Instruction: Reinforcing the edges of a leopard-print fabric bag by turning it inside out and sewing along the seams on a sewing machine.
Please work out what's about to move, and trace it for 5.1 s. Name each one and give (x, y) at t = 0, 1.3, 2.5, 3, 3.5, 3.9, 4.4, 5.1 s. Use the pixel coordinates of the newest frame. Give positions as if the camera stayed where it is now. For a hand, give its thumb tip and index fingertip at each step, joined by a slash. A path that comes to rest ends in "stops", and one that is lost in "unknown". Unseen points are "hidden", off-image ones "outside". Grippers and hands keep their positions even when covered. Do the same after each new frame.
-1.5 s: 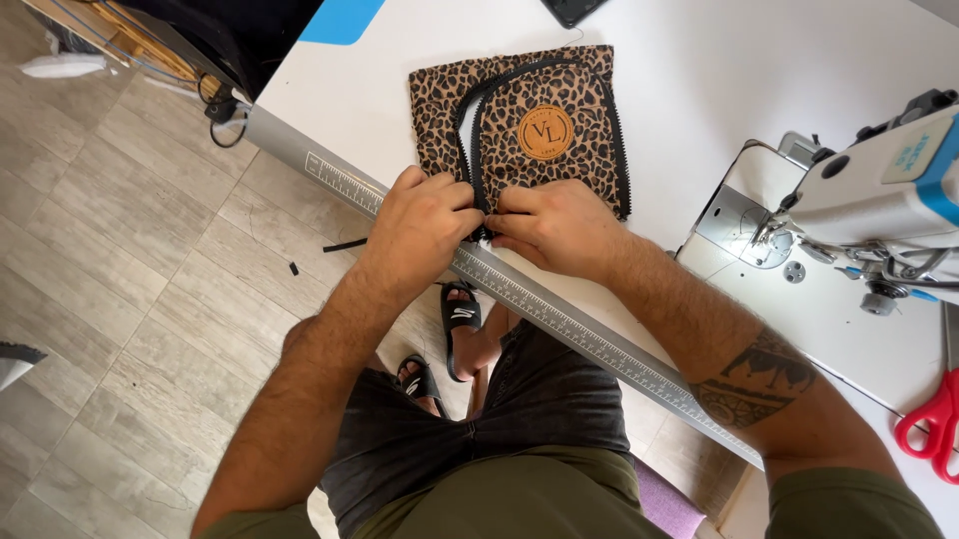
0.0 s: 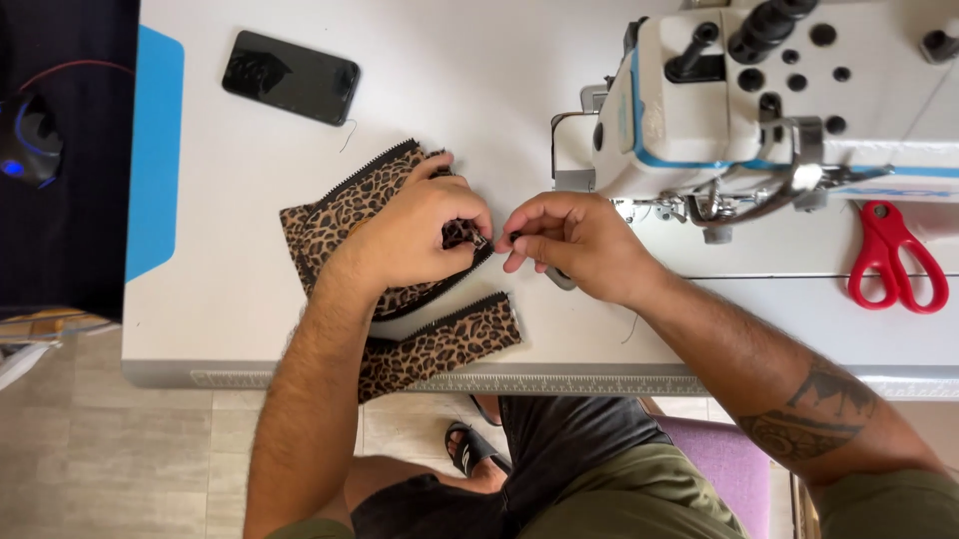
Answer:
leopard-print bag panel with round logo patch: (393, 269) (376, 248) (409, 283) (437, 305) (439, 309) (438, 313) (438, 315) (429, 263)
small black zipper slider: (514, 238) (487, 241) (461, 243) (479, 263) (483, 268) (483, 281) (484, 283) (479, 272)
left hand: (478, 248)/(476, 243) (483, 254)/(481, 233) (460, 228)/(461, 228) (466, 261)/(468, 244) (468, 268)/(470, 247) (467, 276)/(469, 253) (476, 281)/(473, 253) (483, 305)/(475, 279)
right hand: (520, 249)/(506, 232) (490, 243)/(486, 238) (502, 244)/(493, 237) (494, 272)/(492, 230) (495, 272)/(485, 240) (494, 278)/(477, 262) (494, 275)/(478, 263) (499, 273)/(484, 241)

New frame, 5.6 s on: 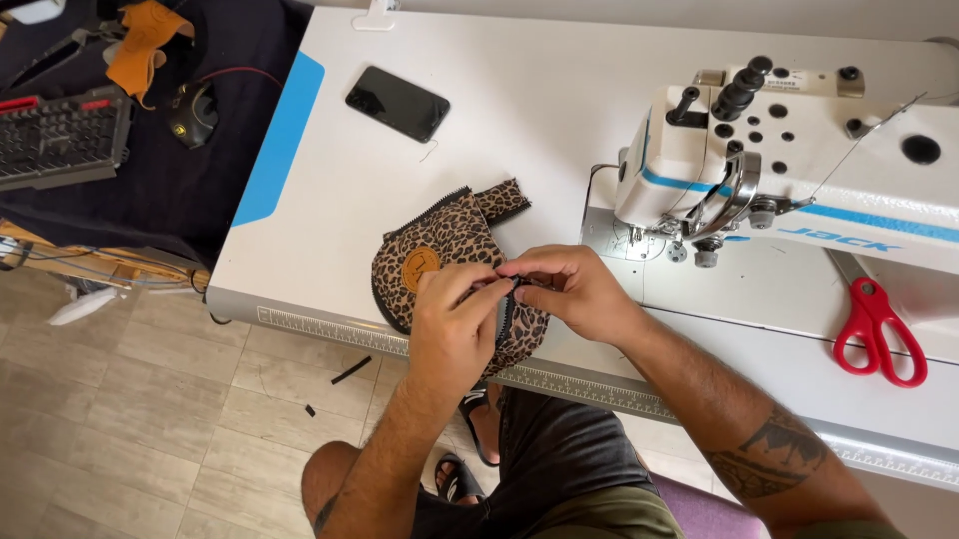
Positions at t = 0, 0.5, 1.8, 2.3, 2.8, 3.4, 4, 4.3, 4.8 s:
leopard-print bag panel with round logo patch: (447, 262) (453, 268) (449, 281) (450, 288) (421, 296) (436, 285) (439, 294) (447, 295) (433, 292)
left hand: (491, 290)/(509, 285) (491, 309)/(489, 296) (390, 320)/(396, 335) (436, 353)/(443, 367) (461, 357)/(466, 372) (333, 309)/(341, 321) (386, 370)/(398, 379) (415, 370)/(422, 378) (267, 267)/(284, 269)
right hand: (515, 295)/(498, 269) (517, 292)/(511, 281) (483, 307)/(485, 304) (477, 338)/(474, 326) (463, 344)/(469, 340) (479, 314)/(482, 316) (497, 298)/(490, 271) (519, 266)/(513, 237) (523, 263)/(514, 260)

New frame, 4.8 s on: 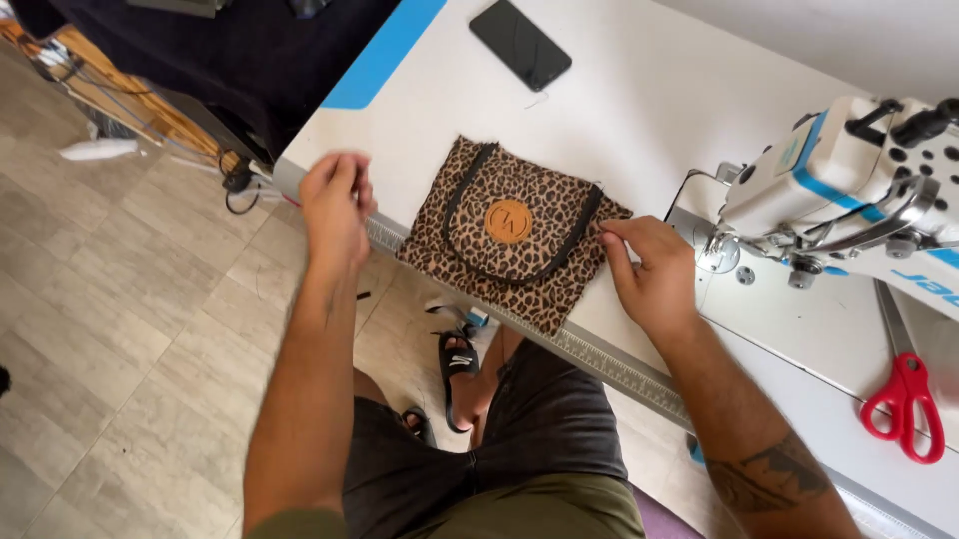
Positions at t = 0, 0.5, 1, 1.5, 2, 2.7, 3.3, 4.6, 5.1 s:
leopard-print bag panel with round logo patch: (509, 232) (517, 204) (511, 194) (532, 202) (527, 201) (527, 201) (532, 193) hidden hidden
left hand: (350, 155)/(366, 163) (443, 210)/(428, 188) (460, 255)/(448, 242) (467, 256)/(453, 238) (400, 302)/(409, 262) (515, 364)/(504, 307) (557, 232)/(568, 227) (434, 247)/(452, 235) (203, 372)/(194, 351)
right hand: (605, 233)/(597, 228) (555, 268)/(564, 239) (543, 288)/(533, 267) (603, 245)/(598, 218) (616, 233)/(601, 221) (510, 354)/(508, 354) (502, 341)/(500, 329) unknown

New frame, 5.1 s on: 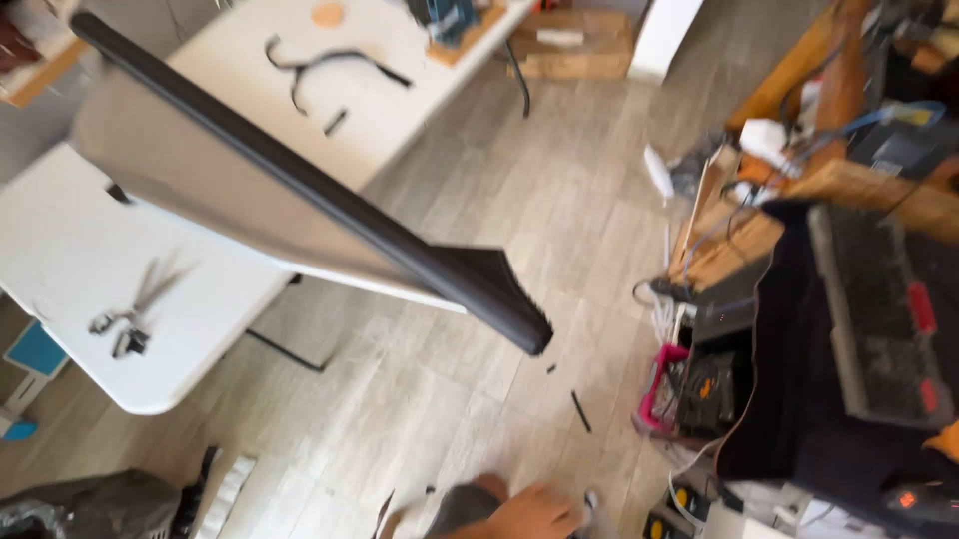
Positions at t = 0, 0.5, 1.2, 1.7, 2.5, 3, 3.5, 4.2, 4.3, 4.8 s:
leopard-print panel with straight zipper: hidden hidden hidden outside outside outside outside (722, 380) (728, 432) outside
left hand: (566, 531)/(577, 516) (513, 420)/(525, 393) (548, 297)/(530, 296) (542, 170)/(529, 172) unknown

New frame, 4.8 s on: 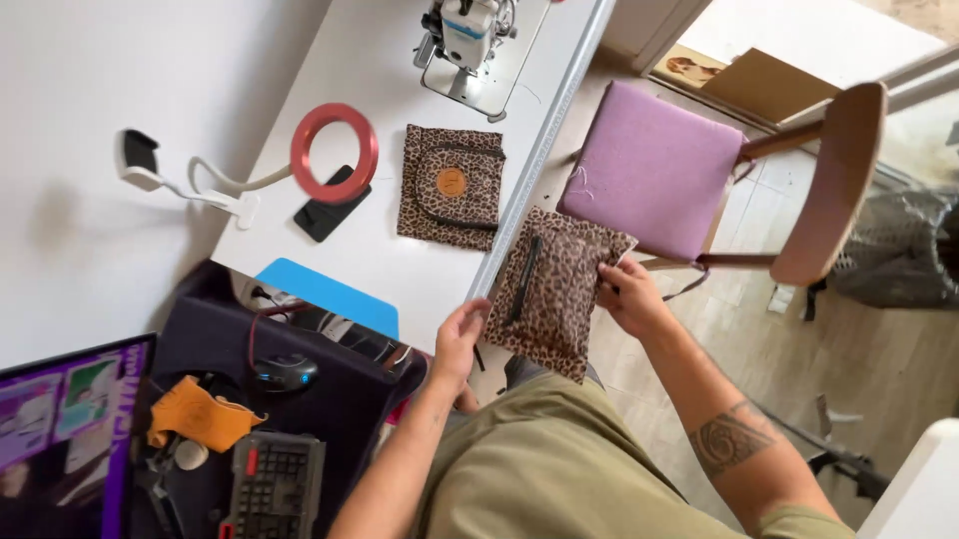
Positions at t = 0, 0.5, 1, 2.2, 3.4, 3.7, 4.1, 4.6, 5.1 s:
leopard-print bag panel with round logo patch: (451, 186) (425, 140) (412, 139) (412, 139) (392, 89) (463, 62) (521, 125) (510, 163) (506, 160)
leopard-print panel with straight zipper: (554, 292) (542, 175) (488, 188) (480, 188) (479, 177) stops
left hand: (481, 318)/(486, 301) (443, 210)/(427, 196) (462, 243)/(439, 241) (446, 247)/(430, 234) (424, 79)/(430, 85) (468, 49)/(477, 58) (546, 124)/(512, 107) (528, 154)/(518, 138) (499, 139)/(494, 130)
right hand: (599, 267)/(604, 265) (570, 157)/(576, 154) (527, 189)/(531, 198) (536, 172)/(528, 165) (559, 128)/(553, 129) (546, 62)/(539, 62) (549, 94)/(551, 93) (524, 148)/(526, 148) (512, 109)/(505, 117)

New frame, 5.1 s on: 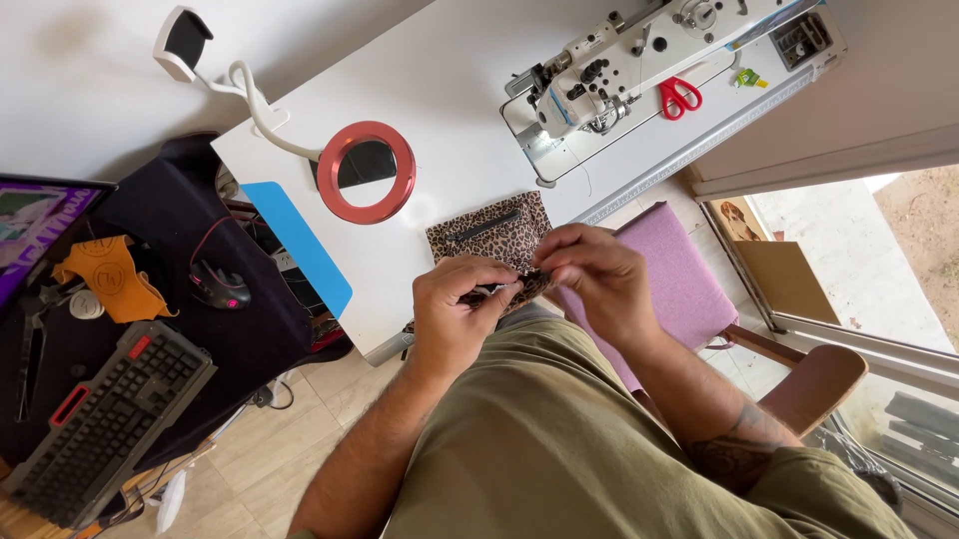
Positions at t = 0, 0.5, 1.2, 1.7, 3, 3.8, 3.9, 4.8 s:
leopard-print bag panel with round logo patch: (517, 284) (522, 259) (499, 250) (506, 257) (517, 281) (530, 250) (530, 246) (509, 279)
small black zipper slider: hidden (560, 265) (531, 271) (531, 275) (528, 276) (525, 271) stops
left hand: (519, 280)/(518, 276) (510, 274)/(512, 267) (513, 271)/(524, 269) (515, 279)/(524, 275) (515, 276)/(508, 273) (519, 268)/(520, 253) (514, 268)/(524, 263) (508, 270)/(495, 241)
right hand: (544, 271)/(536, 266) (561, 267)/(566, 254) (534, 265)/(534, 261) (537, 273)/(536, 270) (536, 273)/(535, 261) (526, 265)/(530, 256) (524, 267)/(529, 258) (532, 264)/(530, 259)

